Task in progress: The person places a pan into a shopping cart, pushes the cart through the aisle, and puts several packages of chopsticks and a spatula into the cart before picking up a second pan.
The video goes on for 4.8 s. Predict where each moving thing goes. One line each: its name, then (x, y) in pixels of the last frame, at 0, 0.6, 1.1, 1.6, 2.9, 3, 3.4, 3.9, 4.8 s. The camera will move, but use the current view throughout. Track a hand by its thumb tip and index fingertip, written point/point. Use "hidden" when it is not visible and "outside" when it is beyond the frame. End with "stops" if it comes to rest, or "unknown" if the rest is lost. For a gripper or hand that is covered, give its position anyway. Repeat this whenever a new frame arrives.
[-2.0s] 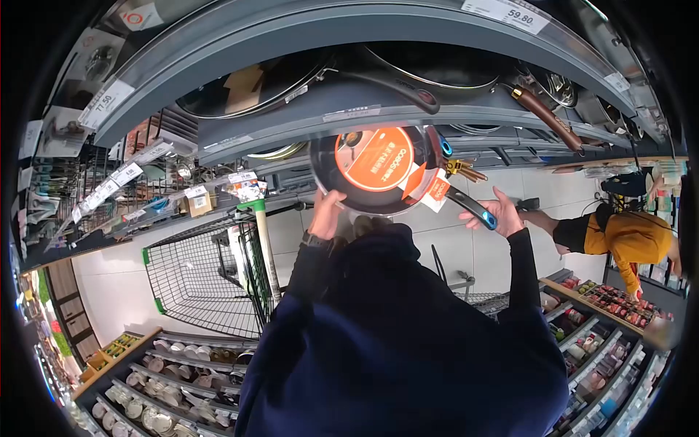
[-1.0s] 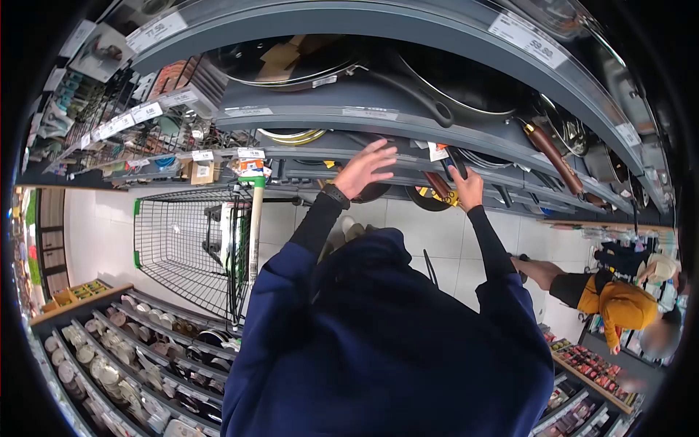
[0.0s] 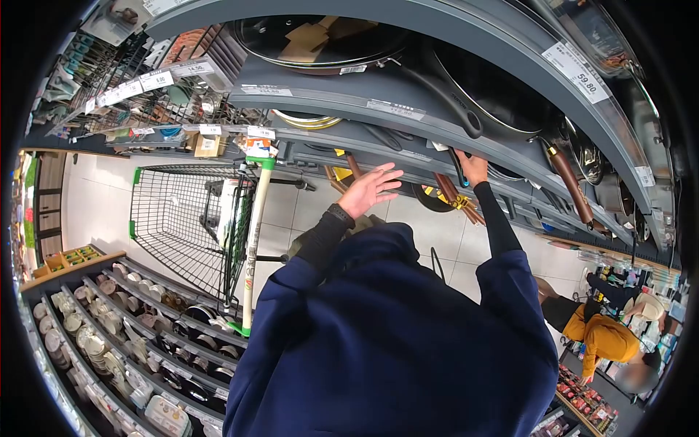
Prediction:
wire shopping cart with green trim: (199, 225) (199, 225) (199, 225) (163, 239) (121, 237) (115, 232) (99, 218) (87, 214) (74, 217)
left hand: (380, 168)/(395, 165) (469, 180)/(463, 165) (355, 197)/(362, 178) (237, 281)/(214, 277) (151, 258)/(143, 263) (143, 255)/(136, 259) (120, 244)/(115, 247) (104, 240)/(100, 241) (87, 232)/(85, 234)
right hand: (457, 146)/(463, 145) (464, 169)/(469, 163) (429, 184)/(428, 184) (244, 250)/(208, 235) (161, 218)/(142, 225) (152, 216)/(134, 222) (127, 207)/(114, 212) (107, 205)/(96, 205) (89, 203)/(80, 205)

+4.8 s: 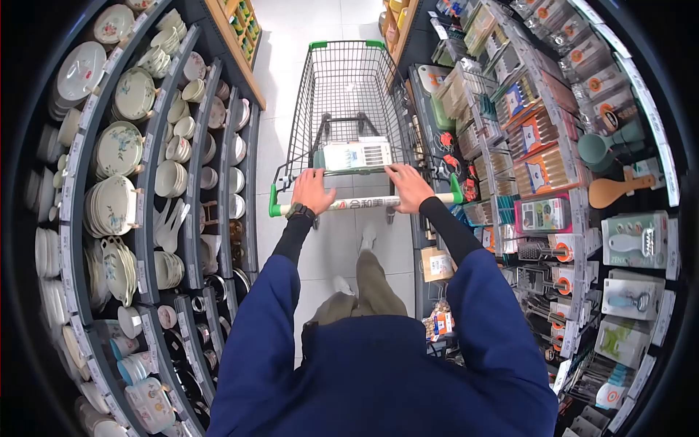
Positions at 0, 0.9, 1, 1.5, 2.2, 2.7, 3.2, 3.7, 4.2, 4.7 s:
wire shopping cart with green trim: (352, 126) (364, 44) (364, 39) (358, 14) outside outside (368, 22) stops
pack of pale green and steel chopsticks: (358, 156) (358, 156) (358, 156) (358, 156) (358, 156) (358, 156) (366, 39) (365, 53) (365, 47) (374, 26)
left hand: (332, 189)/(322, 170) (337, 90)/(330, 78) (336, 81)/(330, 71) (343, 49)/(336, 38) (352, 28)/(347, 21) (352, 20)/(350, 13) (350, 31)/(344, 35) (346, 55)/(334, 56) (342, 52)/(335, 57) (348, 30)/(348, 34)
right hand: (395, 203)/(389, 167) (393, 99)/(387, 72) (391, 91)/(385, 65) (391, 55)/(383, 34) (388, 28)/(386, 20) (387, 12)/(385, 13) (384, 48)/(387, 52) (387, 55)/(392, 56) (385, 51)/(388, 53) (395, 21)/(397, 22)

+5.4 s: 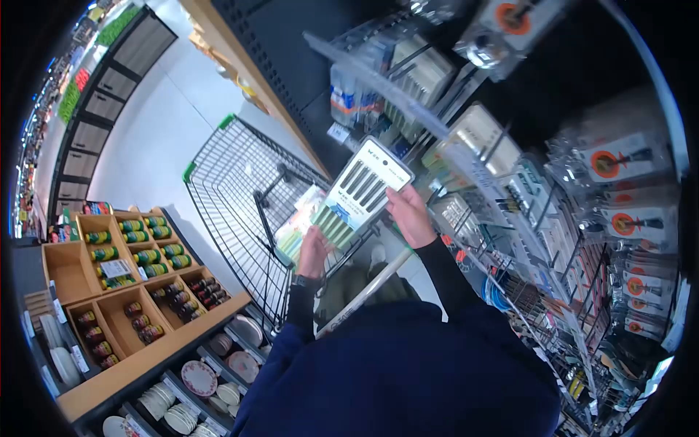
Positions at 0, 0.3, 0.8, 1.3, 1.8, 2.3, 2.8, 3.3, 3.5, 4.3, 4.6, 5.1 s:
wire shopping cart with green trim: (278, 219) (278, 219) (278, 219) (278, 219) (278, 219) (278, 219) (288, 225) (284, 245) (288, 263) (291, 287) (288, 260) (288, 260)
pack of pale green and steel chopsticks: (358, 194) (366, 164) (363, 151) (369, 140) (394, 105) stops
pack of multicolored pastel chopsticks: (297, 232) (297, 232) (297, 232) (297, 232) (297, 232) (297, 232) (297, 232) (297, 232) (297, 232) (297, 232) (297, 232) (313, 255)
left hand: (315, 228)/(322, 224) (354, 213)/(353, 215) (356, 198)/(354, 202) (363, 185)/(361, 189) (355, 185)/(348, 180) (323, 246)/(313, 234) (301, 289)/(300, 286) (307, 301)/(307, 300) (318, 318)/(319, 316) (321, 329)/(316, 322) (309, 315)/(306, 308) (298, 286)/(294, 287)
right hand: (389, 189)/(383, 173) (405, 157)/(400, 136) (401, 136)/(394, 122) (405, 123)/(398, 107) (395, 165)/(406, 142) (360, 252)/(353, 234) (336, 269)/(334, 267) (340, 282)/(336, 279) (349, 299)/(345, 296) (352, 329)/(335, 308) (343, 290)/(335, 275) (338, 251)/(340, 244)

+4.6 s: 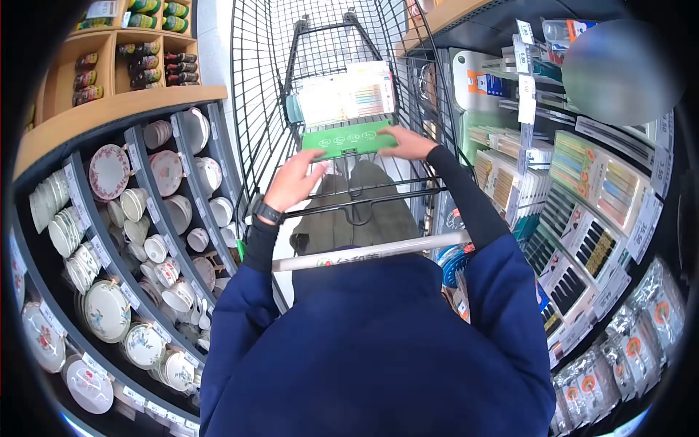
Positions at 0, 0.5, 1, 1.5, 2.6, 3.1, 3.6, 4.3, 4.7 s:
pack of multicolored pastel chopsticks: (346, 97) (347, 95) (345, 96) (345, 97) (558, 169) (592, 171) (587, 168) (597, 175) (597, 175)
left hand: (325, 165)/(323, 153) (301, 116)/(293, 114) (304, 117)/(292, 110) (302, 106)/(292, 100) (484, 126)/(480, 101) (530, 149)/(516, 105) (525, 157)/(511, 117) (531, 185)/(529, 160) (405, 156)/(403, 138)
right hand: (380, 165)/(376, 138) (383, 116)/(388, 110) (386, 106)/(393, 97) (388, 105)/(398, 97) (594, 235)/(606, 227) (624, 245)/(634, 231) (624, 233)/(638, 221) (566, 227)/(575, 218) (474, 222)/(480, 206)

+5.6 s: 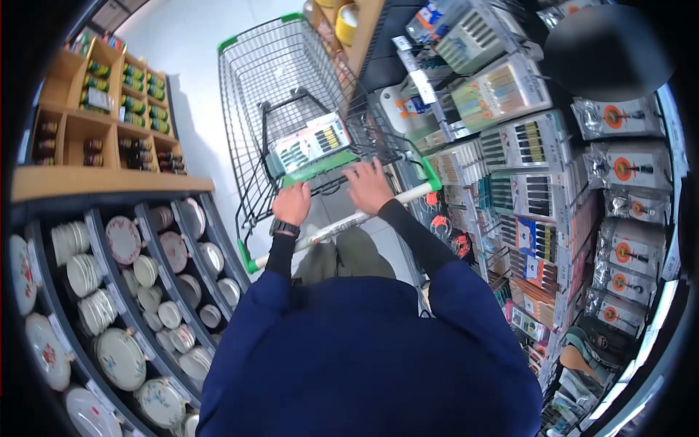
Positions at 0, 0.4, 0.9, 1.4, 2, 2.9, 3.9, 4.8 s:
wire shopping cart with green trim: (306, 131) (291, 149) (300, 158) (320, 141) (312, 135) stops
pack of dark chopsticks with gold ends: (311, 144) (311, 144) (311, 144) (311, 144) (314, 165) (313, 165) (392, 146) (498, 226)
left hand: (306, 184)/(301, 188) (305, 205)/(300, 204) (314, 221)/(308, 217) (307, 212)/(303, 207) (280, 187)/(274, 188) (289, 177)/(282, 180) (338, 141)/(339, 139) (498, 204)/(498, 196)
right hand: (350, 190)/(347, 171) (349, 202)/(339, 190) (342, 211)/(346, 208) (344, 206)/(345, 202) (346, 160)/(349, 159) (346, 158)/(347, 152) (443, 169)/(449, 152) (519, 236)/(520, 230)

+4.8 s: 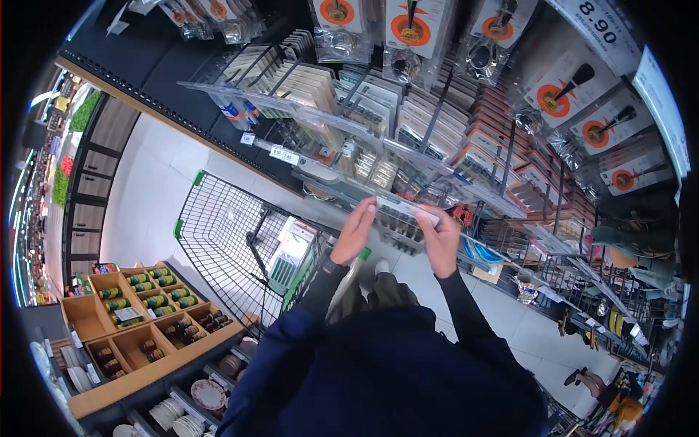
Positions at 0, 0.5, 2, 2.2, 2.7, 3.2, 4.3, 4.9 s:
wire shopping cart with green trim: (257, 246) (257, 246) (257, 246) (257, 246) (257, 253) (262, 257) (304, 282) (304, 282)
pack of dark chopsticks with gold ends: (399, 221) (347, 179) (358, 133) stops
pack of dark green and black chopsticks: (288, 258) (288, 258) (288, 258) (288, 258) (288, 258) (288, 258) (288, 258) (305, 276)
left hand: (372, 208)/(375, 196) (325, 139)/(331, 137) (338, 167)/(331, 158) (312, 236)/(302, 225) (286, 305)/(288, 298) (294, 302)/(295, 295) (302, 328)/(295, 321) (287, 301)/(290, 300)
right hand: (417, 216)/(417, 207) (370, 165)/(364, 158) (394, 173)/(389, 168) (381, 230)/(375, 227) (336, 256)/(328, 235) (321, 264)/(318, 259) (308, 286)/(308, 284) (327, 258)/(328, 253)

